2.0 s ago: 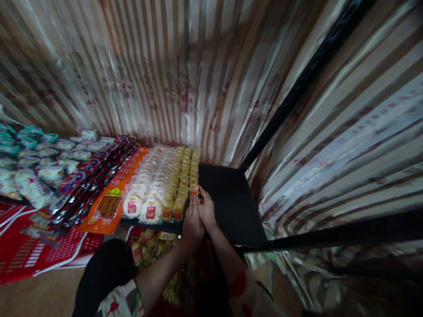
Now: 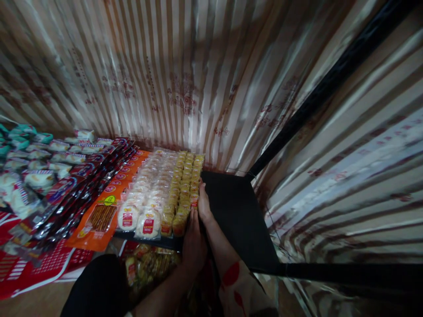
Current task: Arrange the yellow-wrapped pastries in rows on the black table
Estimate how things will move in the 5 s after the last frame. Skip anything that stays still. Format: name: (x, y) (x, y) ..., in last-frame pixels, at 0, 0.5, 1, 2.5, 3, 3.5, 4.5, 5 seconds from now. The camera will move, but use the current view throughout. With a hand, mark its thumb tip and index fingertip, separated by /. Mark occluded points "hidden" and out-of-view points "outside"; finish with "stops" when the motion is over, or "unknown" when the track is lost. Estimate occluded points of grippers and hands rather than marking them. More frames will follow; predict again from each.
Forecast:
yellow-wrapped pastry with red label: hidden hidden hidden hidden hidden hidden (178, 262) (191, 258)
left hand: (199, 232)/(196, 211) (199, 234)/(196, 212) (199, 235)/(196, 213) (197, 272)/(203, 252) (159, 256)/(164, 248) unknown

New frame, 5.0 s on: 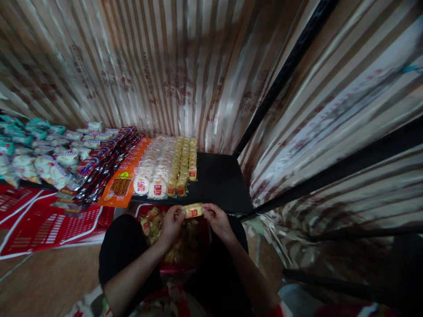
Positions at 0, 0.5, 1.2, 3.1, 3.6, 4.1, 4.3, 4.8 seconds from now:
yellow-wrapped pastry with red label: (192, 210) (203, 207) (195, 178) stops
left hand: (184, 211)/(184, 210) (197, 202)/(197, 201) (200, 197)/(198, 186) (165, 235)/(167, 227) (169, 230)/(169, 226) (165, 233)/(167, 226) (164, 235)/(167, 227) (170, 225)/(171, 220)
right hand: (203, 209)/(200, 208) (207, 213)/(204, 202) (198, 186)/(198, 183) (176, 232)/(170, 225) (175, 231)/(169, 225) (178, 225)/(175, 220) (182, 226)/(178, 218) (185, 222)/(181, 215)

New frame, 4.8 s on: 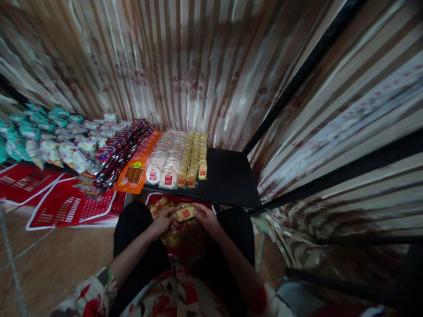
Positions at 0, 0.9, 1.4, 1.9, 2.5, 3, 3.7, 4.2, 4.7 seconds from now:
yellow-wrapped pastry with red label: (185, 213) (205, 189) (202, 177) stops
yellow-wrapped pastry with red label: hidden hidden hidden hidden hidden hidden hidden (176, 211) (200, 210)
left hand: (180, 213)/(180, 209) (198, 192)/(202, 183) (202, 198)/(204, 183) (202, 197)/(203, 183) (202, 196)/(205, 182) (187, 208)/(194, 205) (162, 213)/(164, 209) (175, 216)/(175, 210) (189, 214)/(198, 207)
right hand: (194, 211)/(190, 205) (207, 194)/(207, 189) (205, 181)/(206, 177) (205, 179)/(206, 173) (205, 179)/(205, 172) (202, 192)/(203, 185) (175, 216)/(172, 212) (184, 211)/(181, 207) (207, 203)/(201, 204)

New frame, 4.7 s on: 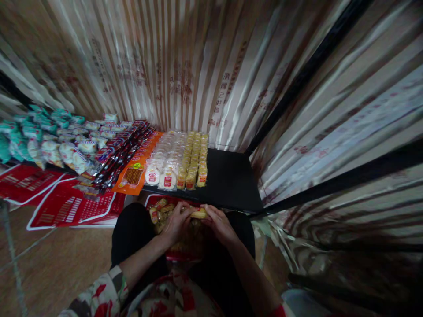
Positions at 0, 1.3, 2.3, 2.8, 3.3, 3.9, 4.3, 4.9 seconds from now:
yellow-wrapped pastry with red label: (199, 213) (202, 188) (200, 182) (200, 182) (201, 180) stops
left hand: (187, 217)/(197, 210) (196, 205)/(204, 192) (198, 199)/(203, 187) (199, 200)/(205, 188) (198, 198)/(204, 186) stops
right hand: (205, 206)/(200, 207) (204, 190)/(204, 185) (203, 188)/(203, 180) unknown

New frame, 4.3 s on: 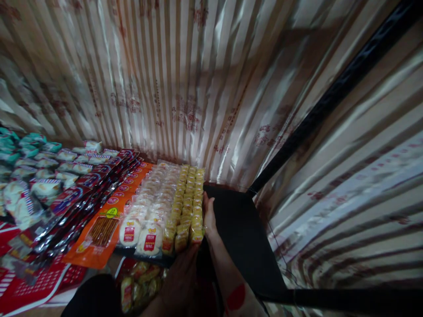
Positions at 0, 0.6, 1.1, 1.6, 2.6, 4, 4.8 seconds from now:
left hand: (193, 271)/(200, 252) (193, 271)/(201, 252) (194, 268)/(201, 250) (194, 270)/(204, 256) (193, 270)/(202, 254) (191, 273)/(201, 269) (181, 262)/(181, 242)

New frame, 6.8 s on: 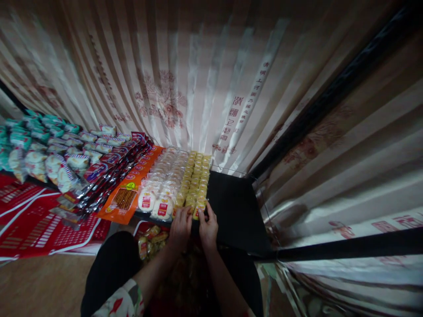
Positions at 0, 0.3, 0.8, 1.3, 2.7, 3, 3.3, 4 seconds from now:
left hand: (189, 215)/(193, 210) (190, 216)/(193, 209) (185, 221)/(188, 212) (187, 217)/(176, 204) (193, 215)/(178, 202) (188, 216)/(186, 215) (189, 211)/(185, 215) (185, 215)/(189, 213)
right hand: (201, 210)/(206, 202) (202, 209)/(206, 203) (201, 210)/(204, 208) (200, 210)/(203, 208) stops

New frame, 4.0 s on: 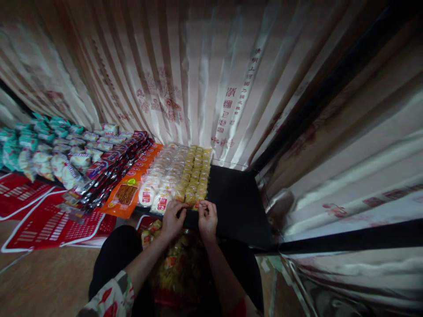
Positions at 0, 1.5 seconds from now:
left hand: (184, 209)/(189, 208) (187, 222)/(201, 214)
right hand: (201, 205)/(200, 204) (219, 202)/(212, 199)

